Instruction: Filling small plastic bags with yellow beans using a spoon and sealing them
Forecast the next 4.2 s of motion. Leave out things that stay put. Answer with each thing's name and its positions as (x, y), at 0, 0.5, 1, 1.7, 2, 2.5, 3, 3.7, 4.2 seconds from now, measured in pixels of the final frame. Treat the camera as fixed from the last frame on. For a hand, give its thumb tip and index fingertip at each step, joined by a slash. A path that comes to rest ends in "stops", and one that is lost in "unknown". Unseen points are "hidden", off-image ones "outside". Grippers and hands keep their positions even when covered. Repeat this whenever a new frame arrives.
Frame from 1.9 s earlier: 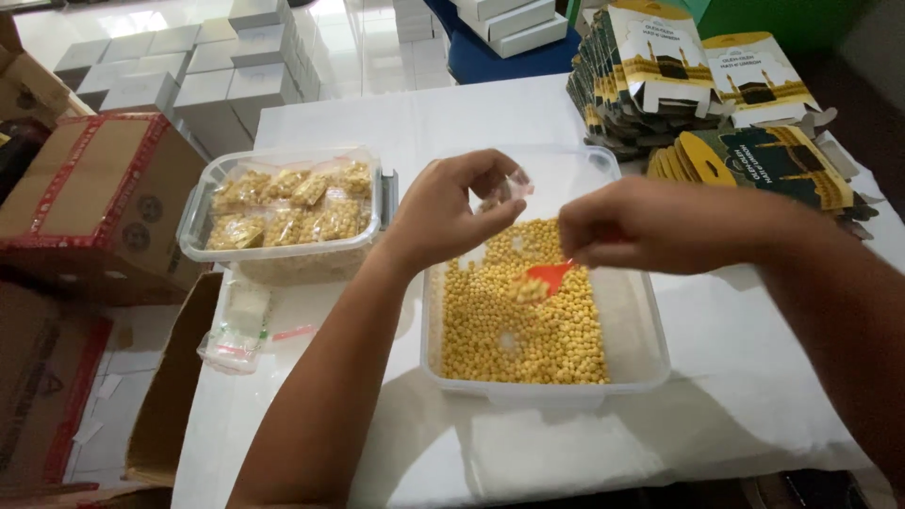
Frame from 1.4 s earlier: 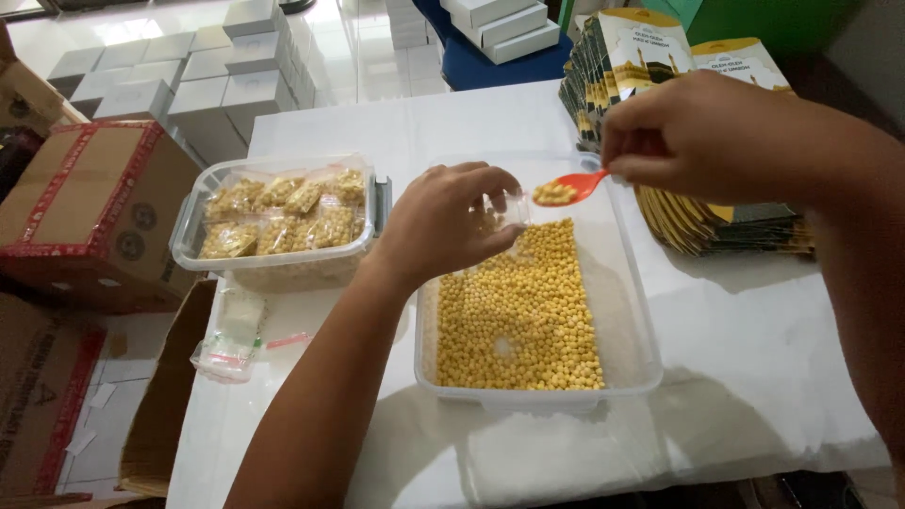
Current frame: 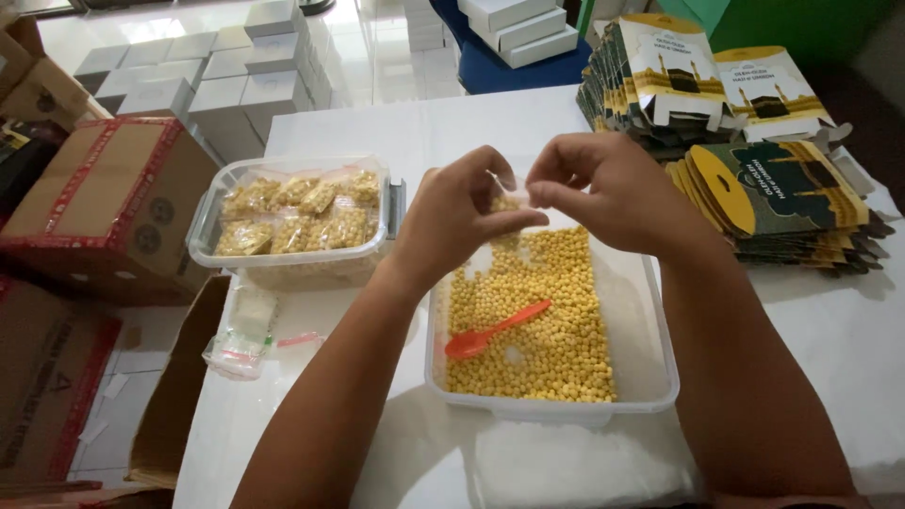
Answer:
small clear zip bag: (506, 206) (521, 192) (530, 199) (518, 193) (403, 154) hidden hidden hidden hidden
small clear zip bag: hidden hidden hidden hidden hidden hidden (283, 383) (224, 382) (465, 226)
left hand: (542, 224)/(512, 191) (508, 167)/(509, 171) (521, 171)/(521, 181) (511, 173)/(508, 174) (407, 152)/(400, 103) (288, 285)/(269, 216) (310, 415)/(307, 392) (246, 362)/(254, 350) (436, 206)/(438, 198)
right hand: (530, 193)/(533, 194) (541, 167)/(539, 168) (537, 168)/(538, 173) (540, 163)/(542, 169) (540, 168)/(549, 175) (529, 189)/(541, 197) (530, 182)/(543, 186) (530, 188)/(537, 190) (513, 258)/(491, 209)

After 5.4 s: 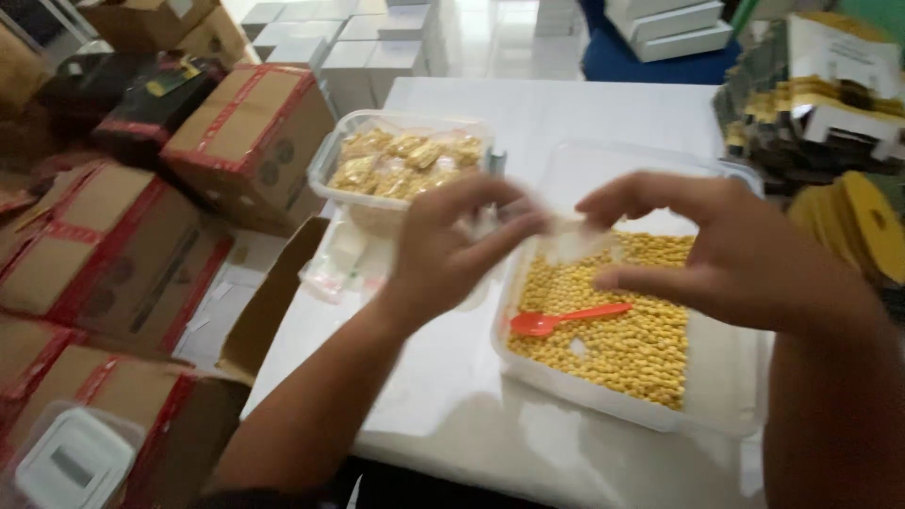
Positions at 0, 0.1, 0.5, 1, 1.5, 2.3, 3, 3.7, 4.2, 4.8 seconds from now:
red plastic spoon: (564, 318) (564, 318) (564, 318) (564, 318) (564, 318) (564, 318) (564, 318) (564, 318) (563, 337) (586, 335)
small clear zip bag: (564, 236) (624, 197) (687, 118) (649, 145) (651, 185) (654, 181) (649, 164) (644, 166) (638, 174) (641, 174)
left hand: (545, 219)/(538, 217) (616, 160)/(604, 170) (686, 83)/(675, 99) (652, 123)/(604, 138) (675, 157)/(621, 175) (655, 166)/(643, 167) (671, 179)/(677, 136) (662, 184)/(663, 139) (646, 196)/(652, 154) (652, 199)/(657, 154)
right hand: (596, 289)/(584, 227) (639, 194)/(650, 204) (697, 127)/(710, 137) (660, 147)/(669, 163) (641, 167)/(650, 184) (652, 158)/(665, 170) (654, 154)/(680, 179) (670, 226)/(664, 240) (582, 337)/(594, 330) (601, 321)/(606, 340)

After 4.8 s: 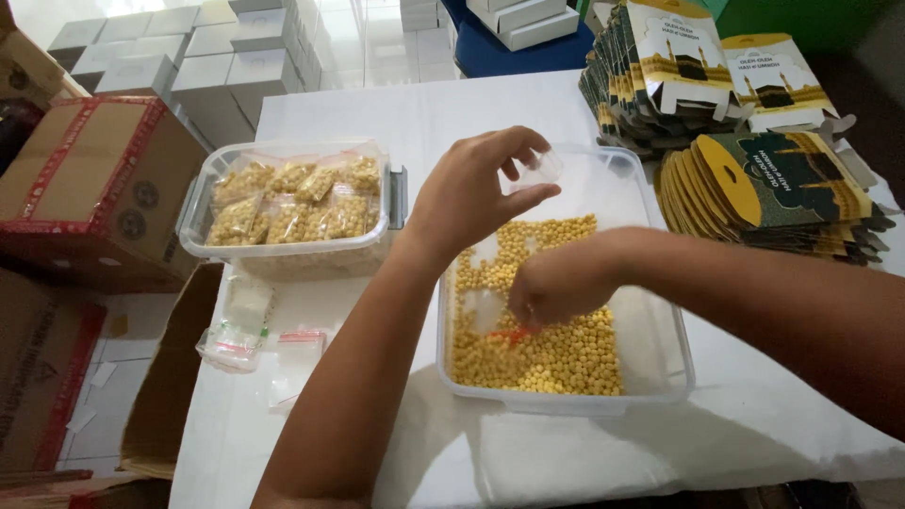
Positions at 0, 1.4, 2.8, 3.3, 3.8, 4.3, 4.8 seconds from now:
red plastic spoon: (520, 334) (632, 160) (577, 307) (565, 309) (554, 341) (635, 212) (633, 170)
small clear zip bag: (536, 171) (539, 182) (543, 171) (543, 174) (544, 176) (537, 193) (535, 195)
left hand: (551, 193)/(546, 150) (561, 209)/(556, 171) (555, 184)/(551, 145) (558, 183)/(555, 146) (553, 193)/(556, 155) (557, 215)/(556, 183) (558, 215)/(556, 179)
right hand: (530, 316)/(538, 331) (638, 161)/(656, 161) (592, 285)/(593, 295) (571, 293)/(573, 304) (557, 312)/(564, 327) (653, 206)/(653, 210) (648, 163)/(643, 167)

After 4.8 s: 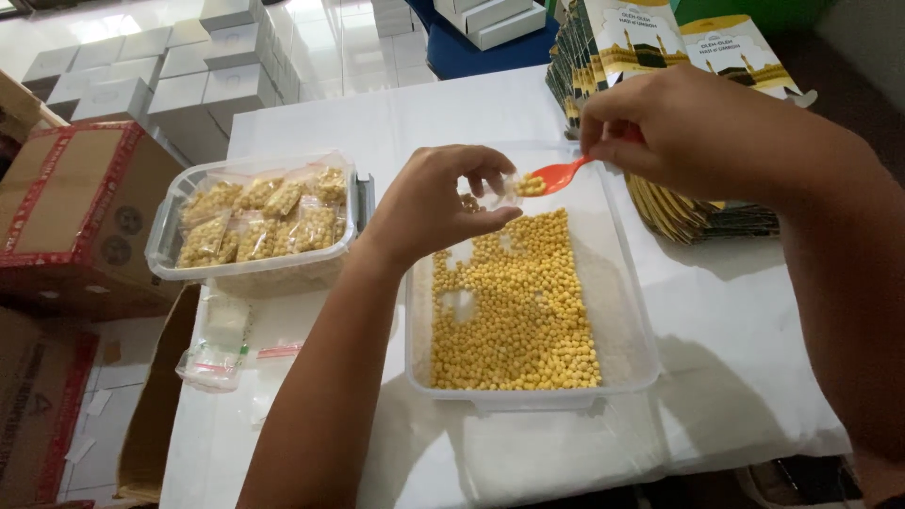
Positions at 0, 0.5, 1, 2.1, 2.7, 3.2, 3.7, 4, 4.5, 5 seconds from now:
red plastic spoon: (577, 165) (560, 173) (520, 341) (582, 146) (544, 265) (490, 304) stops
small clear zip bag: (492, 195) (489, 202) (494, 171) (492, 189) (488, 189) (479, 187) (490, 175) (496, 162) (500, 170) (507, 181)
left hand: (516, 214)/(511, 179) (517, 220)/(512, 186) (506, 164)/(497, 137) (520, 210)/(509, 171) (510, 199)/(504, 158) (508, 187)/(496, 138) (510, 174)/(492, 130) (487, 139)/(486, 147) (491, 147)/(490, 154) (503, 157)/(502, 160)
right hand: (597, 157)/(595, 160) (605, 163)/(612, 181) (537, 326)/(542, 330) (603, 140)/(617, 147) (553, 255)/(561, 254) (504, 184)/(507, 184) (507, 145)/(509, 151) (519, 136)/(523, 140) (510, 140)/(515, 147) (504, 155)/(510, 161)

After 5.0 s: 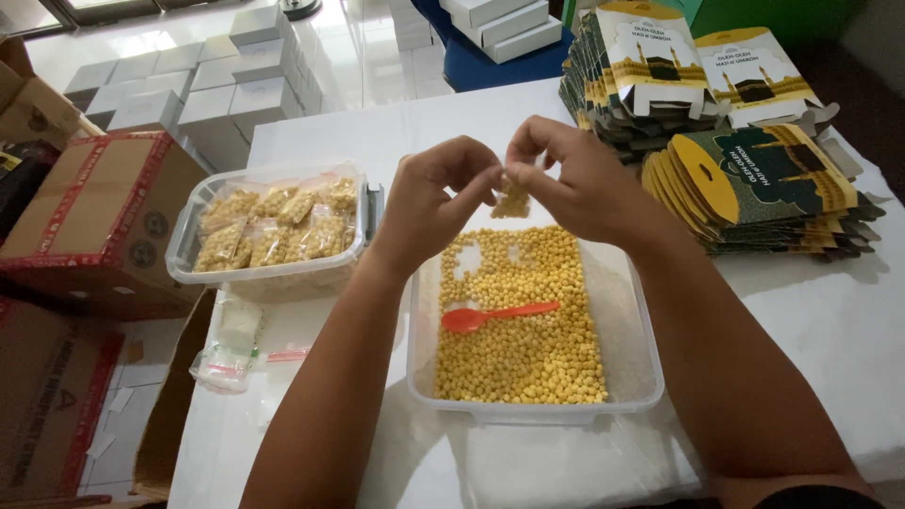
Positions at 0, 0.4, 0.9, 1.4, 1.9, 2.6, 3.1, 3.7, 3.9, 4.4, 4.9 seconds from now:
small clear zip bag: (511, 194) (500, 189) (398, 139) hidden hidden hidden hidden hidden hidden hidden hidden
small clear zip bag: hidden hidden hidden (283, 387) (283, 387) (274, 405) (498, 182) (498, 164) (506, 194) (494, 195) (495, 195)
left hand: (506, 170)/(505, 173) (487, 167)/(485, 174) (410, 119)/(374, 62) (324, 210)/(328, 175) (330, 263)/(317, 212) (300, 401)/(294, 395) (484, 151)/(471, 157) (489, 162)/(465, 166) (514, 182)/(503, 188) (497, 172)/(500, 182) (494, 171)/(499, 180)
right hand: (508, 168)/(515, 174) (516, 164)/(527, 171) (509, 160)/(513, 162) (501, 176)/(514, 186) (505, 184)/(521, 194) (494, 215)/(506, 212) (507, 170)/(516, 163) (496, 178)/(503, 127) (496, 187)/(506, 123) (488, 193)/(495, 114) (489, 188)/(500, 106)

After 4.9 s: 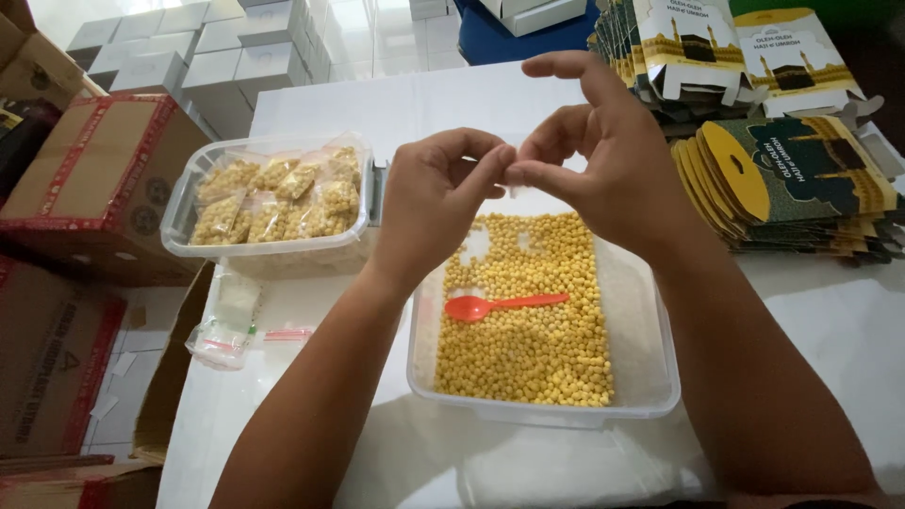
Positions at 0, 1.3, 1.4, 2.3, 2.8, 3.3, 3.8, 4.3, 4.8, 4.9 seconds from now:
red plastic spoon: (502, 304) (502, 304) (502, 304) (502, 304) (502, 304) (502, 304) (496, 307) (501, 359) (533, 317) (551, 302)
small clear zip bag: (511, 178) (518, 177) (518, 179) (517, 190) (523, 182) (514, 173) (510, 180) (508, 184) (513, 194) (516, 205)
left hand: (512, 152)/(516, 162) (525, 160)/(509, 182) (518, 159)/(499, 179) (517, 188)/(503, 190) (528, 199)/(548, 140) (525, 195)/(526, 149) (531, 196)/(516, 155) (533, 204)/(515, 160) (535, 224)/(529, 173) (538, 239)/(532, 195)
right hand: (505, 170)/(523, 79) (521, 180)/(515, 180) (520, 171)/(512, 175) (533, 168)/(544, 182) (528, 164)/(545, 187) (545, 164)/(554, 183) (533, 292)/(535, 294) (509, 343)/(520, 347) (551, 307)/(562, 317) (572, 297)/(576, 313)

